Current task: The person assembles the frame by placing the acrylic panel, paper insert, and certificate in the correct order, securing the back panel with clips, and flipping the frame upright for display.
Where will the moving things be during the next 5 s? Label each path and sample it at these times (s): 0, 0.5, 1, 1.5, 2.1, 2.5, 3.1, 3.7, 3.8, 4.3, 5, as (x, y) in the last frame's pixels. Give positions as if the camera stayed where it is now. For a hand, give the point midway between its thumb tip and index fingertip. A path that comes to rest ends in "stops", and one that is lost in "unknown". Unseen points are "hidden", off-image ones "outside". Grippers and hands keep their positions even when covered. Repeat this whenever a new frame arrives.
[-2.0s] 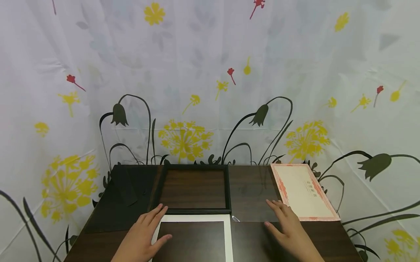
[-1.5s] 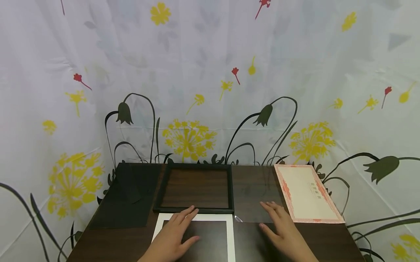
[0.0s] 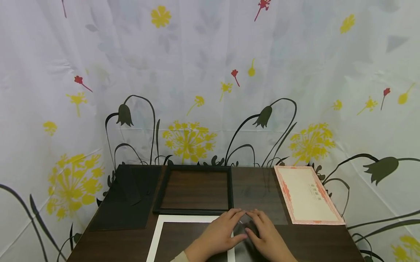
left hand: (238, 222) (237, 219) (234, 219) (235, 220) (235, 218) (234, 217) (235, 217) (235, 219) (235, 218) (235, 217) (232, 213)
right hand: (236, 219) (237, 218) (240, 220) (238, 221) (266, 215) (283, 209) (251, 211) (250, 211) (250, 210) (253, 209) (253, 208)

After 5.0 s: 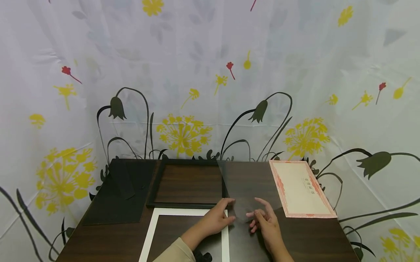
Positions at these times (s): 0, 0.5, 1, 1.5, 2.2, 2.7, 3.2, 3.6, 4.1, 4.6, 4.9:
clear acrylic panel: (248, 187) (242, 187) (234, 189) (229, 186) (223, 180) (222, 182) (223, 182) (224, 182) (225, 180) (228, 173) (230, 172)
black picture frame: (190, 183) (190, 183) (190, 183) (190, 183) (190, 183) (190, 183) (190, 183) (190, 183) (190, 182) (191, 178) (194, 175)
left hand: (227, 207) (212, 191) (188, 183) (185, 188) (180, 193) (179, 193) (152, 177) (151, 175) (151, 173) (152, 169) (153, 165)
right hand: (247, 203) (247, 206) (245, 209) (244, 208) (241, 201) (242, 197) (243, 197) (244, 196) (246, 195) stops

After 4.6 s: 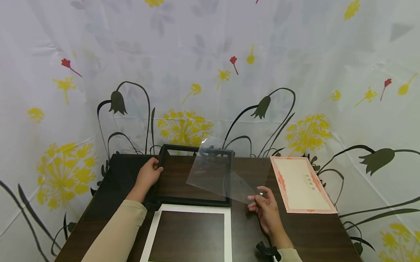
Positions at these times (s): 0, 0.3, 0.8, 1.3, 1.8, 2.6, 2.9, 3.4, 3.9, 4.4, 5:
clear acrylic panel: (230, 170) (231, 168) (241, 166) (258, 166) (263, 168) (250, 171) (246, 172) (237, 175) (232, 178) (229, 178) (225, 178)
black picture frame: (194, 175) (196, 171) (198, 165) (199, 167) (198, 170) (196, 182) (198, 183) (198, 185) (200, 186) (198, 187) (197, 179)
left hand: (153, 165) (154, 161) (156, 160) (156, 162) (158, 168) (156, 175) (157, 176) (159, 175) (159, 174) (154, 174) (153, 171)
right hand: (248, 191) (249, 191) (257, 190) (264, 189) (265, 189) (262, 189) (259, 189) (255, 189) (253, 190) (251, 190) (248, 191)

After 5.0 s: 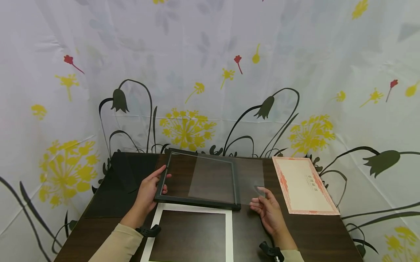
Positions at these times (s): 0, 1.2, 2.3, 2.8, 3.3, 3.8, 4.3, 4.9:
clear acrylic panel: (227, 178) (226, 181) (222, 180) (213, 179) (206, 179) stops
left hand: (155, 170) (157, 178) (162, 180) stops
right hand: (250, 191) (249, 190) (245, 188) (235, 183) (228, 182) stops

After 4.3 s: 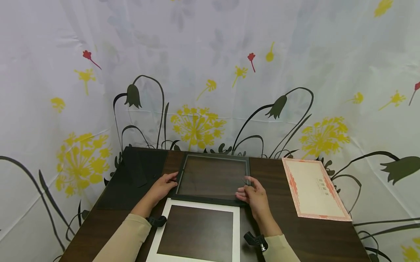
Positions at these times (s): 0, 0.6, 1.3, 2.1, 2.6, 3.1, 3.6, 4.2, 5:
white paper mat insert: (198, 231) (198, 231) (198, 231) (198, 231) (198, 231) (198, 231) (198, 231) (207, 242) (221, 251)
right hand: (236, 181) (235, 182) (236, 183) (236, 185) (241, 185) (240, 193) (227, 221) (238, 232) (251, 238)

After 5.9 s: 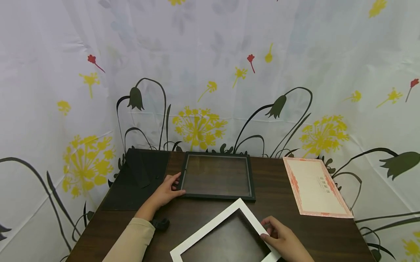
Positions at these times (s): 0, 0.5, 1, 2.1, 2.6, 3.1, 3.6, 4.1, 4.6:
white paper mat insert: (226, 246) (223, 234) (246, 187) (269, 174) (266, 174) (251, 174) (232, 175) (222, 174) (219, 174)
right hand: (251, 230) (255, 221) (276, 199) (294, 187) (291, 186) (276, 186) (256, 188) (246, 188) (242, 189)

